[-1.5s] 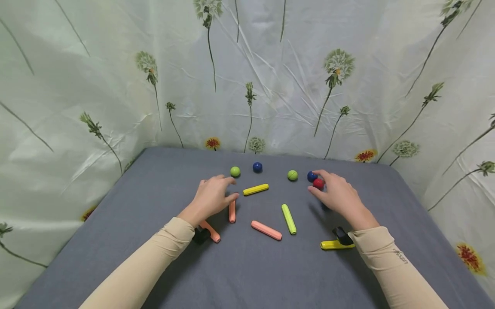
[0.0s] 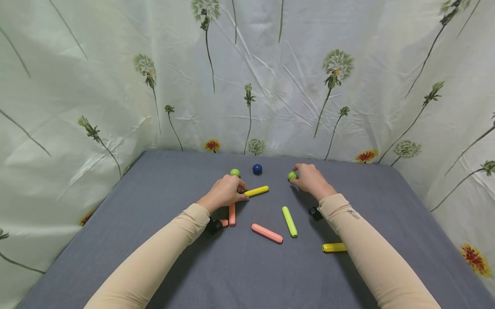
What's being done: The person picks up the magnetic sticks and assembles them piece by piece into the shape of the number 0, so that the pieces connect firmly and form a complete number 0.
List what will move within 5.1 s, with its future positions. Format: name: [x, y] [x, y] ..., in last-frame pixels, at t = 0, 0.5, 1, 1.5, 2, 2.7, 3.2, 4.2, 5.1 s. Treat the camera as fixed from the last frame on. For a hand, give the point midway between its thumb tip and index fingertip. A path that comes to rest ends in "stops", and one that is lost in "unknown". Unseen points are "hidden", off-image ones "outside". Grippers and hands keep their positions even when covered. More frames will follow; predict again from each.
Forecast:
yellow magnetic stick: [256, 191] [257, 190] [257, 190] [263, 187] [272, 186] [278, 186] stops
green magnetic ball: [292, 177] [292, 177] [294, 180] [294, 186] stops
left hand: [246, 197] [246, 198] [247, 194] [252, 190] [261, 188] [267, 186] [268, 187] [268, 186] [261, 183]
right hand: [291, 175] [289, 176] [290, 180] [292, 187] [293, 190] [294, 190] [294, 191] [290, 189] [290, 190]

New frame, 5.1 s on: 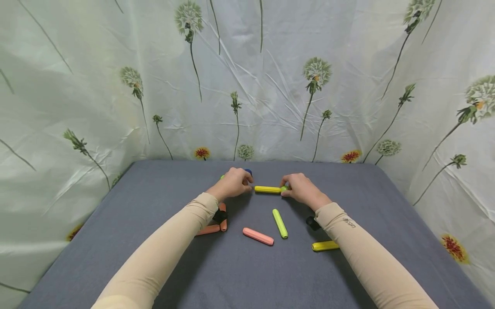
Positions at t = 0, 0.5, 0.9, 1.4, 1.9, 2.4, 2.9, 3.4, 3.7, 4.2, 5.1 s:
green magnetic ball: [223, 177] [223, 177] [223, 177] [227, 179] [227, 180] [232, 181] [241, 185] [248, 187] stops
left hand: [251, 187] [237, 174] [231, 172] [227, 176] [226, 180] [232, 183] [241, 187] [248, 189] stops

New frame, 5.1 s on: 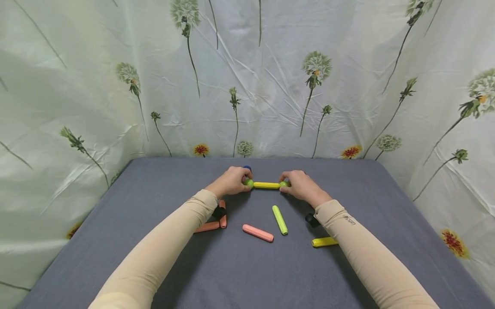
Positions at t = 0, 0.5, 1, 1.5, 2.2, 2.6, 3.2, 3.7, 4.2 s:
left hand: [249, 186] [243, 183] [233, 184] [222, 193] [215, 207] [218, 209] stops
right hand: [278, 187] [278, 187] [277, 188] [275, 186] [266, 185] [254, 184] [246, 185] stops

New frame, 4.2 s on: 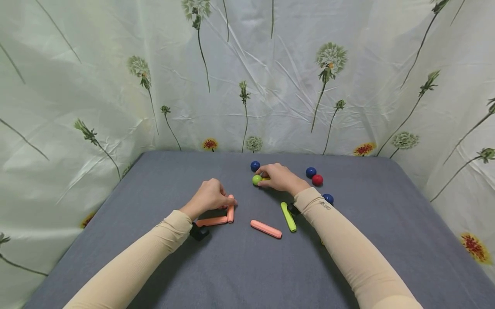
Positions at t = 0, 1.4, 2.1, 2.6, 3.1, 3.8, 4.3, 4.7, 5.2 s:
pink magnetic stick: [230, 209] [235, 204] [241, 202] [250, 200] [253, 197] stops
left hand: [228, 207] [233, 199] [239, 198] [248, 194] [251, 191] [254, 189] [255, 190] [254, 190] [246, 175]

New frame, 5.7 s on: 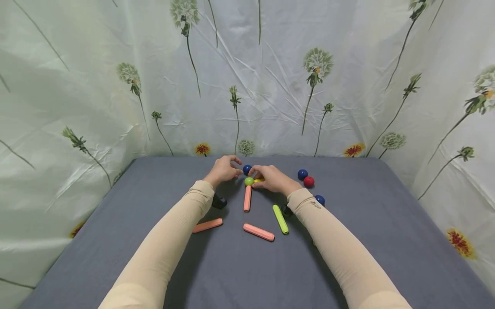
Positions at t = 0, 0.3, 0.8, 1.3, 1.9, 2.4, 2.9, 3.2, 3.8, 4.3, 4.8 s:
blue magnetic ball: [247, 170] [247, 170] [248, 170] [247, 170] [238, 169] [233, 181] [236, 201] [238, 210] [242, 216] stops
left hand: [240, 169] [244, 168] [247, 168] [247, 169] [238, 169] [233, 181] [235, 202] [238, 212] [240, 216] [242, 215] [244, 214]

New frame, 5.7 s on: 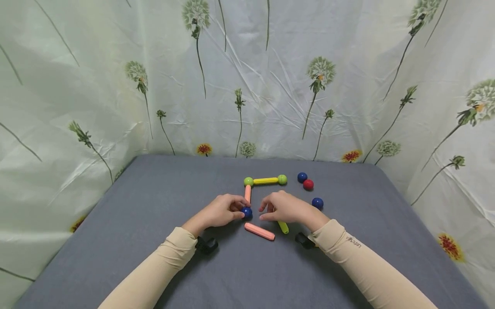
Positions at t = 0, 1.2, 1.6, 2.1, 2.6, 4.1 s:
right hand: [258, 218] [262, 242] [257, 242] [249, 240] [247, 239] [258, 230]

